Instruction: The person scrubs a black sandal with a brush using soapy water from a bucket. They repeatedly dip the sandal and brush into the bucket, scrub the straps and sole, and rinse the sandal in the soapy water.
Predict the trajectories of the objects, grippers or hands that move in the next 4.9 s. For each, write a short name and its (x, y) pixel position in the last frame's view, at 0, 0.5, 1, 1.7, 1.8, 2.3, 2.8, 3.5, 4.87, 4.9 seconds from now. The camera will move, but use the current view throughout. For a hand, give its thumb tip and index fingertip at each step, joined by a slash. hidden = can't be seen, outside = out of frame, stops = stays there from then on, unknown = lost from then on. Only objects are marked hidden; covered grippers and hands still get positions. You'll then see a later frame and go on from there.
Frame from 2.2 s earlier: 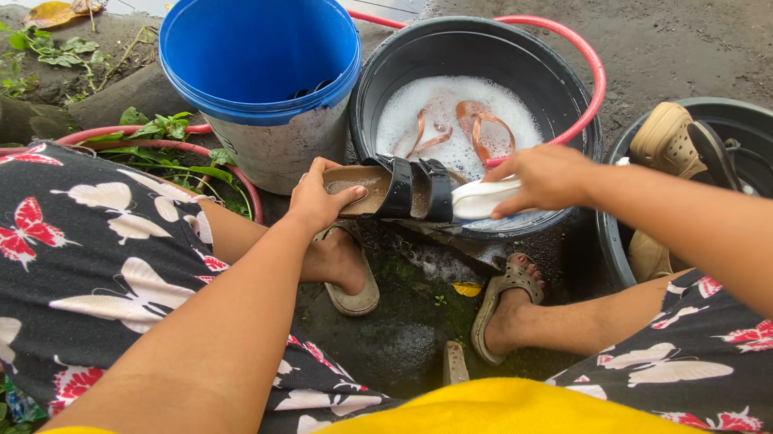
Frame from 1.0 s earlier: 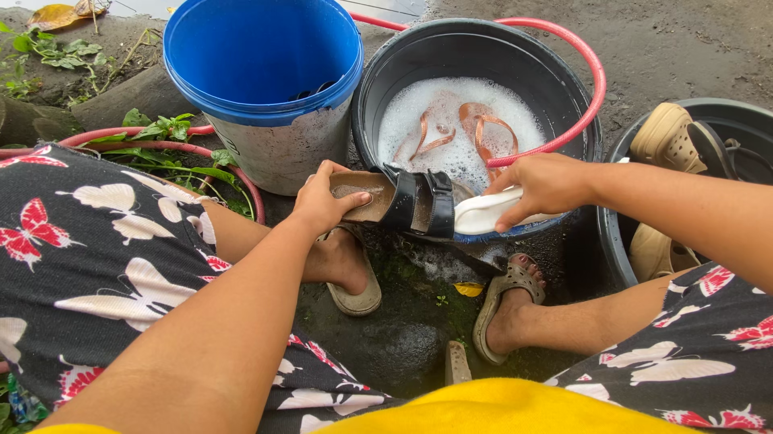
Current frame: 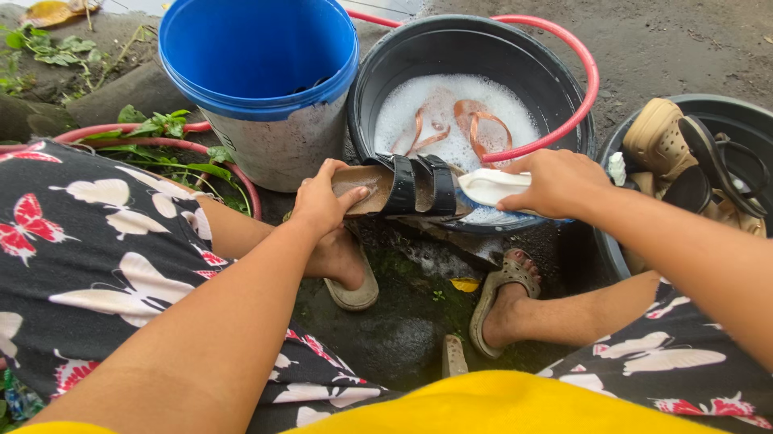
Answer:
black two-strap sandal: (402, 189) (404, 189) (403, 192) (407, 191) (409, 189) (405, 190) (407, 191) (381, 184) (388, 190) (389, 191)
white scrub brush with blue bristles: (501, 193) (503, 197) (492, 195) (498, 175) (490, 188) (499, 184) (500, 183) (491, 197) (465, 155) (464, 153)
left hand: (368, 194)/(347, 173) (369, 195)/(347, 178) (369, 198)/(348, 181) (372, 196)/(349, 180) (372, 197)/(349, 181) (372, 197)/(347, 181) (373, 196)/(350, 182) (340, 190)/(323, 187) (365, 210)/(351, 210) (366, 212)/(352, 212)
right hand: (498, 208)/(506, 170) (491, 210)/(505, 176) (479, 211)/(493, 175) (494, 200)/(498, 164) (487, 200)/(493, 163) (494, 204)/(497, 169) (511, 206)/(506, 167) (496, 196)/(496, 188) (465, 174)/(468, 140) (463, 170)/(469, 135)

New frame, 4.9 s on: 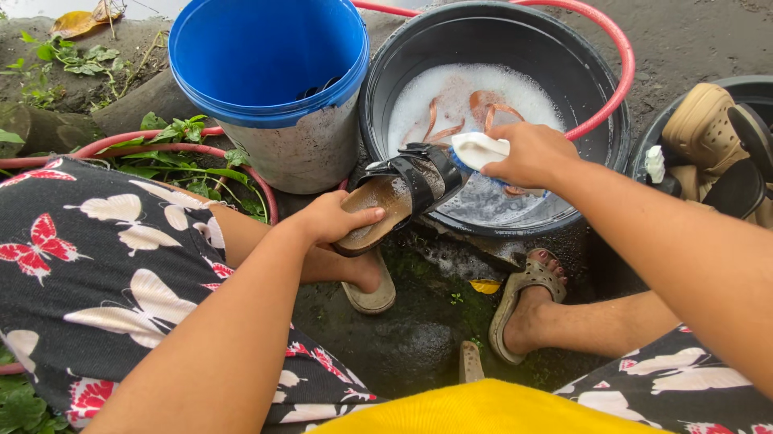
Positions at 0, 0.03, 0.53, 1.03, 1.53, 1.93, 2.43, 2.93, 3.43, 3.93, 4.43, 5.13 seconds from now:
black two-strap sandal: (405, 193) (406, 194) (394, 211) (399, 216) (410, 208) (410, 209) (409, 209) (416, 206) (419, 211) (420, 211) stops
white scrub brush with blue bristles: (486, 154) (485, 153) (440, 207) (444, 202) (437, 180) (440, 183) (442, 182) (444, 176) (456, 185) (462, 190) (465, 190) (447, 177)
left hand: (381, 214)/(367, 213) (382, 216)/(369, 215) (380, 182)/(363, 216) (402, 210)/(361, 211) (408, 207)/(371, 215) (407, 206)/(371, 213) (408, 204)/(375, 217) (411, 202)/(382, 215) stops
right hand: (485, 175)/(489, 139) (483, 171)/(490, 134) (446, 226)/(444, 184) (438, 219)/(445, 181) (451, 202)/(442, 178) (448, 204)/(440, 167) (449, 205)/(439, 173) (460, 196)/(445, 166) (457, 200)/(445, 168) (456, 207)/(444, 172) (456, 206)/(445, 169) (468, 199)/(446, 167)

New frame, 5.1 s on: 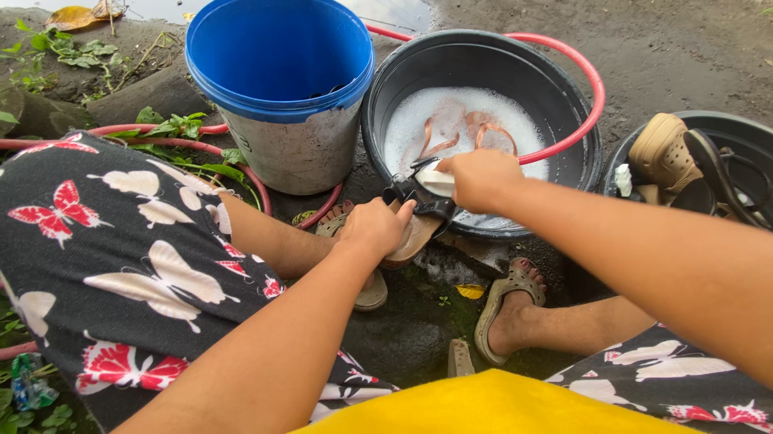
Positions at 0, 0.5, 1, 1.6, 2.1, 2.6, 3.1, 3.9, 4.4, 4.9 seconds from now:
black two-strap sandal: (419, 206) (418, 209) (412, 205) (416, 205) (422, 190) stops
white scrub brush with blue bristles: (443, 181) (445, 185) (538, 182) (501, 202) (480, 236) (469, 233) (464, 216) (455, 214) stops
left hand: (413, 204)/(382, 216) (412, 205)/(381, 218) (403, 201)/(358, 213) (403, 214)/(368, 219) (423, 207)/(424, 214) (428, 216)/(413, 219) (439, 219)/(418, 222) (400, 190)/(425, 207) (426, 203)/(417, 205) (420, 207)/(418, 207)
right hand: (462, 202)/(442, 172) (455, 203)/(438, 173) (518, 171)/(516, 162) (497, 191)/(488, 187) (466, 228)/(480, 202) (455, 235)/(471, 217) (454, 221)/(472, 209) (437, 205)/(442, 194) (438, 205)/(442, 192) (444, 213)/(458, 183)

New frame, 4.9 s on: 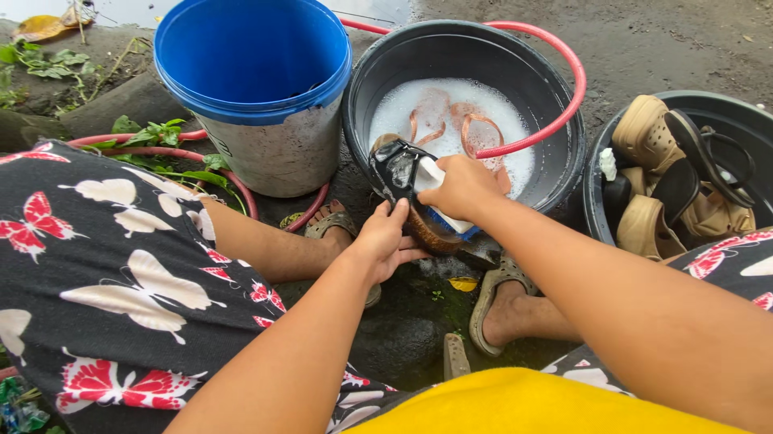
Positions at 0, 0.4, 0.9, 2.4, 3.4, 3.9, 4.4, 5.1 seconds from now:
white scrub brush with blue bristles: (441, 199) (493, 228) (496, 217) (461, 194) (448, 156) (432, 169) (426, 172) (462, 159)
left hand: (403, 199)/(402, 199) (401, 199)/(386, 196) (394, 217)/(374, 199) (384, 206)/(355, 192) (396, 209)/(377, 182) (396, 193)/(382, 167) (384, 189)/(375, 162) (384, 186)/(372, 163)
right hand: (426, 203)/(439, 173) (477, 239)/(476, 204) (484, 221)/(479, 190) (447, 193)/(457, 164) (433, 171)/(452, 131) (432, 172)/(444, 146) (417, 173)/(430, 144) (437, 165)/(462, 128)

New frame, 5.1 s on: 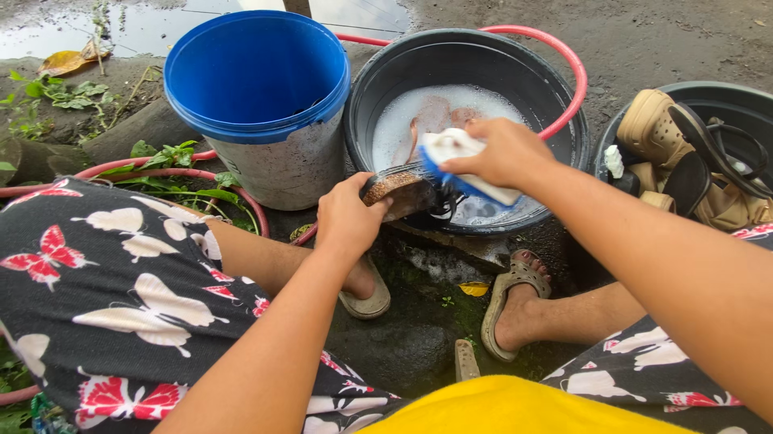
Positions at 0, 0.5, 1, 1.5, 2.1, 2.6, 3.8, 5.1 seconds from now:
black two-strap sandal: (408, 193) (412, 195) (405, 202) (404, 210) (411, 197) (420, 189) (436, 201) (443, 219)
white scrub brush with blue bristles: (466, 168) (453, 165) (436, 173) (424, 179) (495, 165) (499, 185) (523, 162) (538, 184)
left hand: (389, 199)/(377, 177) (392, 200)/(380, 177) (388, 205)/(374, 183) (387, 210)/(371, 184) (376, 225)/(361, 198) (426, 179)/(399, 164) (424, 210)/(415, 184) (434, 222)/(422, 189)
right hand: (441, 176)/(464, 136) (433, 175)/(448, 138) (424, 182)/(438, 145) (418, 182)/(428, 155) (476, 153)/(480, 148) (484, 169)/(486, 171) (497, 129)/(522, 153) (513, 144)/(533, 167)

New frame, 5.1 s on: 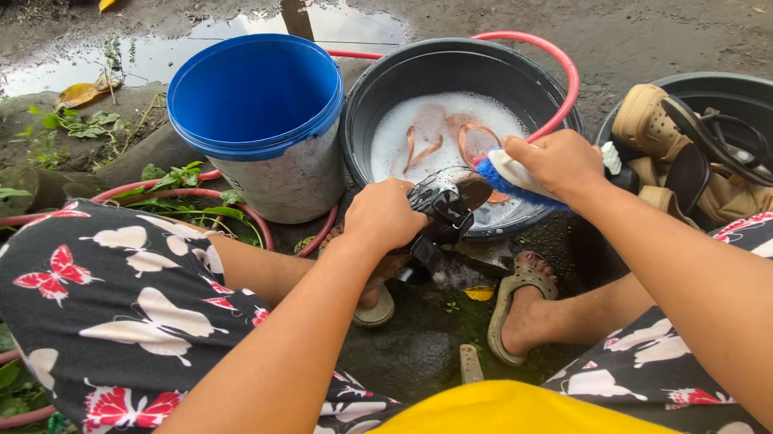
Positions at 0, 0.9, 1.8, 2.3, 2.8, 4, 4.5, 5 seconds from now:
black two-strap sandal: (429, 217) (426, 220) (438, 145) (416, 141) (411, 158) (455, 155) (452, 156) (431, 167)
white scrub brush with blue bristles: (522, 178) (509, 168) (493, 160) (471, 129) (485, 192) (504, 99) (513, 96) (464, 107)
left hand: (420, 220)/(408, 188) (421, 226)/(405, 197) (438, 152)/(432, 126) (408, 129)/(399, 113) (403, 152)/(397, 134) (449, 143)/(450, 113) (442, 145)/(444, 115) (426, 155)/(419, 132)
right hand: (494, 140)/(517, 161) (478, 136)/(506, 155) (483, 102)/(479, 119) (448, 125)/(452, 120) (455, 204)/(457, 207) (493, 65)/(499, 86) (509, 61)/(512, 82) (462, 63)/(468, 92)

